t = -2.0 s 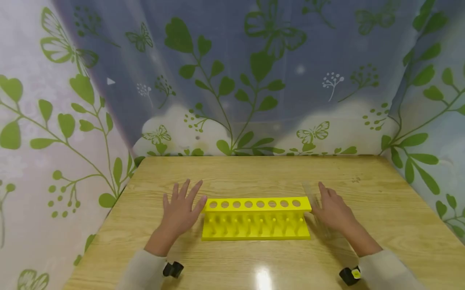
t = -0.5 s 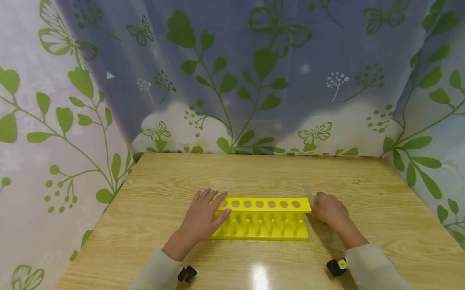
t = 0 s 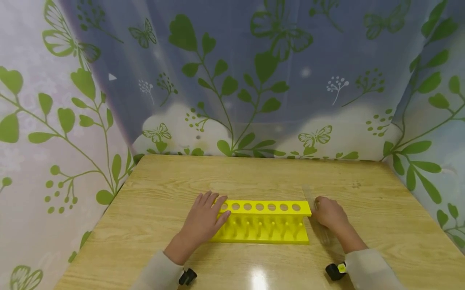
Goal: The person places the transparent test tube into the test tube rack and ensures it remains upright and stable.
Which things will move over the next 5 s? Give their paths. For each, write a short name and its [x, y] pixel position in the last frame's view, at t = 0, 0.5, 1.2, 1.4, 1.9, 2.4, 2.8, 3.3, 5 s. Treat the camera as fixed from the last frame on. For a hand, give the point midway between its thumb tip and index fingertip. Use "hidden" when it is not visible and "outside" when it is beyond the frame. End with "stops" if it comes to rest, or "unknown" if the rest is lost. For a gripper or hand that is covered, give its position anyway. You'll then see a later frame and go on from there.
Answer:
transparent test tube: [315, 213] [316, 213] [317, 200] [317, 198] [315, 192] [316, 185] [318, 179] [321, 177] [315, 179]
right hand: [310, 202] [309, 203] [308, 189] [309, 186] [307, 182] [309, 178] [311, 175] [314, 173] [308, 177]

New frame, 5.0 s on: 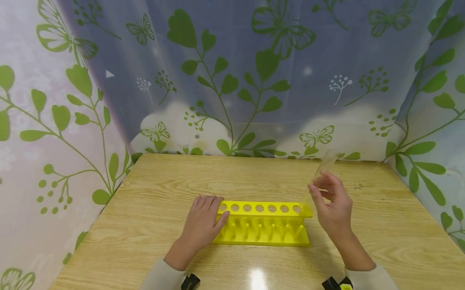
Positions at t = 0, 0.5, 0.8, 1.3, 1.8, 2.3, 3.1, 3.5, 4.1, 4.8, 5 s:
transparent test tube: [317, 180] [310, 187] [309, 187] [308, 187] [307, 188] [304, 189] [302, 191] [301, 192] [300, 193] [298, 197] [297, 199]
right hand: [310, 178] [305, 181] [303, 181] [303, 181] [301, 181] [300, 183] [299, 184] [296, 185] [296, 187] stops

